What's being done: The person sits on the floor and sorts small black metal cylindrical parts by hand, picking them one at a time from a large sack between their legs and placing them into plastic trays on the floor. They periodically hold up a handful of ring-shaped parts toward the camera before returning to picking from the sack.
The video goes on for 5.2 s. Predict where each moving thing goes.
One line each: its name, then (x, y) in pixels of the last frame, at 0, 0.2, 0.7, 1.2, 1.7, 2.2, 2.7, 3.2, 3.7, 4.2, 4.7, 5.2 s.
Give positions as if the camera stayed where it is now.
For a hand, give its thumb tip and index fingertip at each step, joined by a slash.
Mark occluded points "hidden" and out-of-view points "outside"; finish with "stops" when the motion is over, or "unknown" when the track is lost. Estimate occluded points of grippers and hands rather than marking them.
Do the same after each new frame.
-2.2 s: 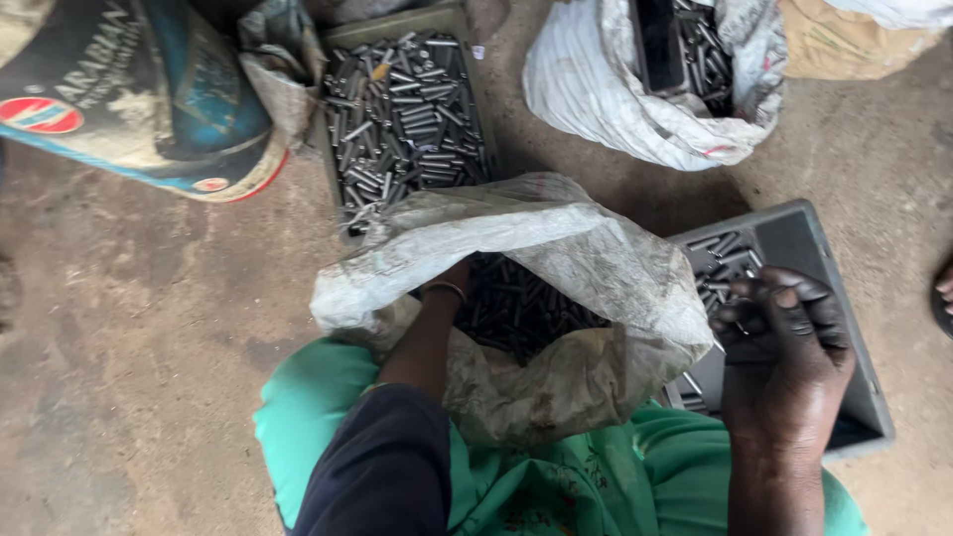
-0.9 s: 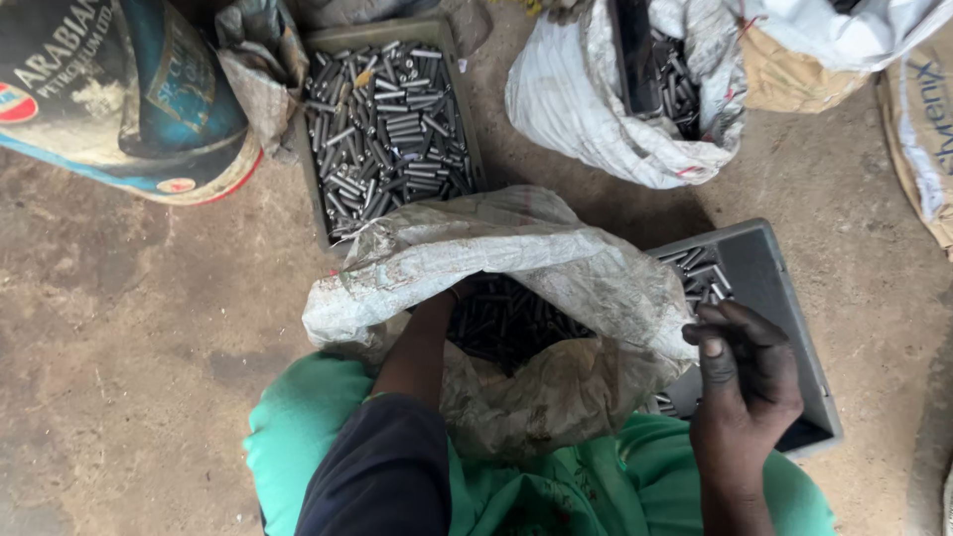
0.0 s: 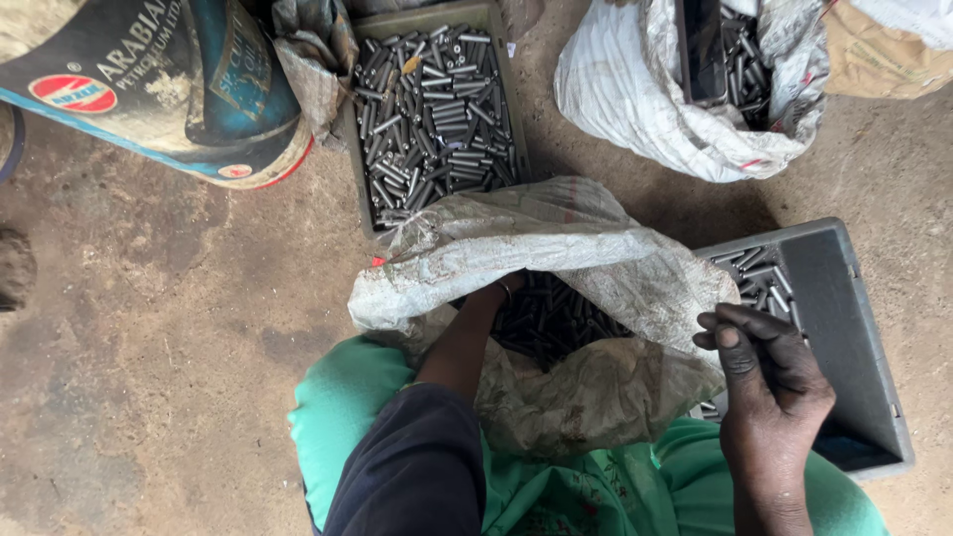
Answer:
handful of small metal cylinders: hidden hidden hidden (510, 270) (537, 380) (517, 331) (512, 329) (515, 328) (553, 347) (566, 382) (580, 365) (619, 438)
right hand: (726, 330)/(724, 314) (727, 324)/(724, 308) (729, 333)/(729, 313) (725, 346)/(712, 327) (616, 351)/(545, 337) (550, 333)/(521, 328) (528, 365)/(543, 336) (525, 376)/(542, 326) (561, 360)/(573, 320) (585, 377)/(631, 301) (591, 328)/(574, 321) (553, 428)/(634, 392)

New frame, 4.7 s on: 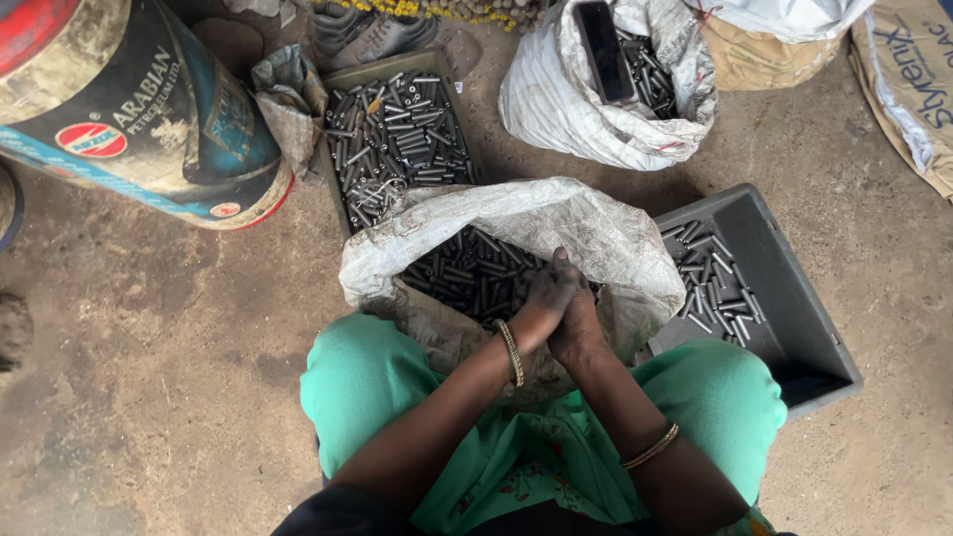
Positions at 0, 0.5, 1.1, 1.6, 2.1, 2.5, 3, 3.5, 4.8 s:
handful of small metal cylinders: (563, 290) (583, 277) (619, 323) outside outside outside outside outside (794, 419)
left hand: (575, 269)/(561, 253) (479, 246)/(528, 241) (472, 246)/(527, 233) (396, 250)/(409, 253) (381, 256)/(392, 259) (388, 258)/(393, 261) (386, 257)/(392, 254) (390, 260)/(398, 258) (424, 271)/(419, 266)
right hand: (565, 260)/(555, 267) (542, 276)/(588, 250) (576, 304)/(651, 294) outside outside outside outside outside (834, 378)/(814, 385)

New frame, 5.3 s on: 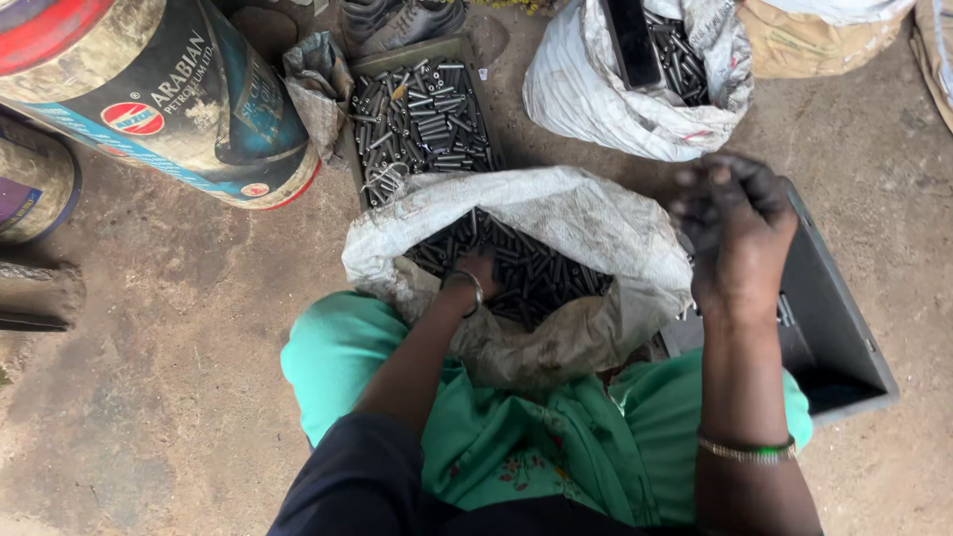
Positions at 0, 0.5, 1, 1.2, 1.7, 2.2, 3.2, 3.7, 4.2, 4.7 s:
handful of small metal cylinders: hidden hidden hidden hidden hidden hidden hidden (494, 243) (509, 255) (515, 236)
left hand: (508, 288)/(495, 241) (516, 178)/(526, 128) (512, 263)/(523, 209) (511, 265)/(518, 208) (506, 267)/(511, 225) (502, 258)/(508, 230) (505, 248)/(503, 222) (487, 214)/(491, 219) (520, 235)/(523, 235) (517, 221)/(518, 219)
right hand: (728, 159)/(723, 153) (758, 145)/(756, 142) (721, 142)/(717, 141) (713, 142)/(709, 139) (686, 140)/(681, 133) (683, 134)/(680, 129) (655, 136)/(652, 135) (539, 227)/(537, 233) (544, 227)/(503, 230) (533, 218)/(518, 222)

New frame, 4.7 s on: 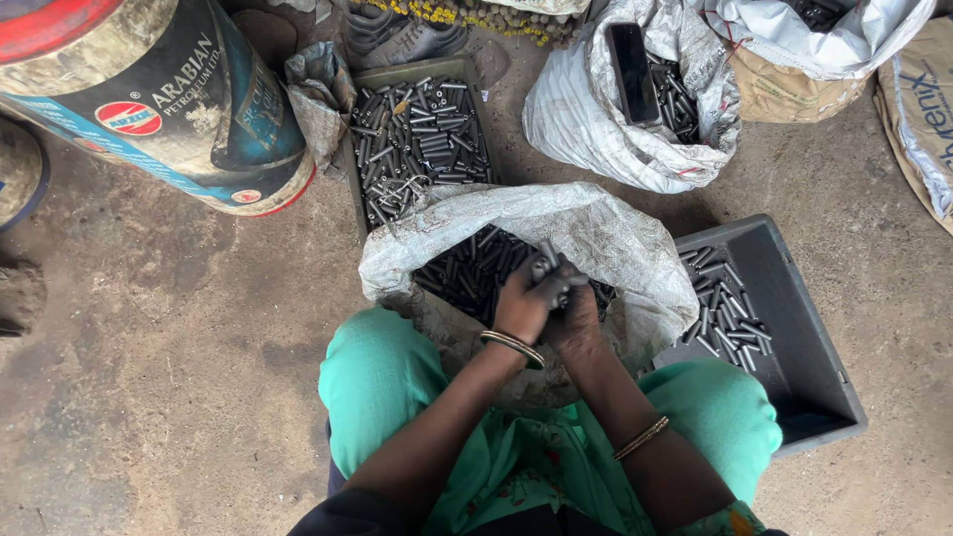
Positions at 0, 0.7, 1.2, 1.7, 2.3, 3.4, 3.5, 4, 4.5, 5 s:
handful of small metal cylinders: (552, 278) (569, 284) (550, 304) (575, 291) (575, 280) (561, 317) (557, 319) (563, 332) (559, 344) (600, 384)
left hand: (564, 268)/(561, 264) (581, 306)/(570, 283) (553, 241)/(549, 231) (594, 311)/(571, 251) (569, 307)/(548, 291) (469, 259)/(529, 246) (470, 262)/(527, 248) (479, 272)/(532, 246) (473, 275)/(536, 249) (478, 273)/(538, 255)
right hand: (567, 260)/(550, 263) (591, 246)/(556, 257) (568, 249)/(530, 254) (602, 249)/(560, 259) (585, 256)/(574, 241) (508, 317)/(587, 269) (503, 322)/(587, 269) (516, 326)/(609, 279) (514, 334)/(596, 300) (564, 349)/(635, 363)

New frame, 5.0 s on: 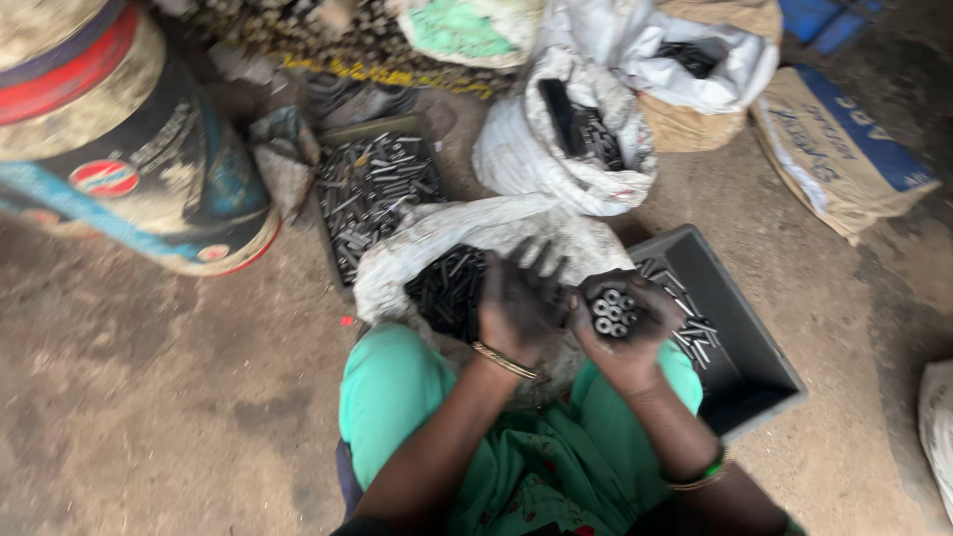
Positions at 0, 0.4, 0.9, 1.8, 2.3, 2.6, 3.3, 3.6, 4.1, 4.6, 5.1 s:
handful of small metal cylinders: (612, 313) (893, 482) outside outside outside outside outside (909, 531) (750, 437) hidden hidden
left hand: (487, 255)/(534, 237) (440, 272)/(460, 273) (408, 275)/(420, 278) (408, 283)/(410, 283) (408, 279)/(410, 277) (412, 278)/(413, 277) (432, 273)/(435, 271) (435, 270)/(438, 269) (451, 270)/(453, 266) (489, 302)/(473, 290) (464, 289)/(440, 277)
right hand: (576, 297)/(639, 282) (827, 408)/(939, 475) outside outside outside outside outside (947, 478)/(946, 499) (773, 386)/(759, 377) (764, 219)/(754, 213) (694, 200)/(691, 201)

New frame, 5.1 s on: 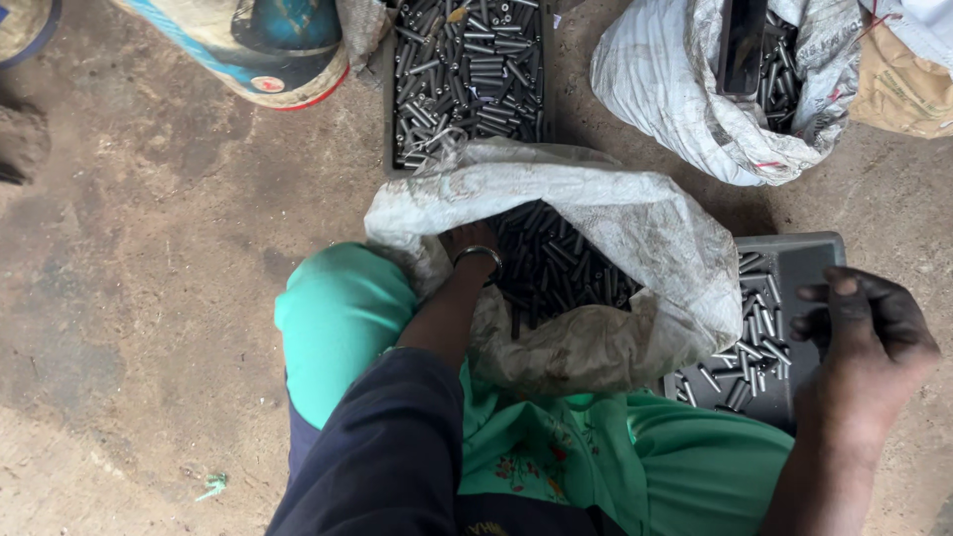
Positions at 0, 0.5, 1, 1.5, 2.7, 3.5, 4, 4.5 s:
handful of small metal cylinders: hidden hidden hidden hidden hidden (536, 251) (538, 310) (542, 310)
left hand: (501, 239)/(480, 215) (560, 290)/(525, 229) (543, 294)/(557, 261) (529, 303)/(541, 259) (549, 268)/(550, 242) (551, 265)/(529, 247) (557, 313)/(557, 298) (569, 315)/(571, 295)
right hand: (838, 284)/(832, 281) (781, 254)/(776, 250) (952, 330)/(939, 327) outside (952, 338)/(926, 336) (840, 309)/(832, 304) (555, 323)/(589, 258) (549, 260)/(521, 270)

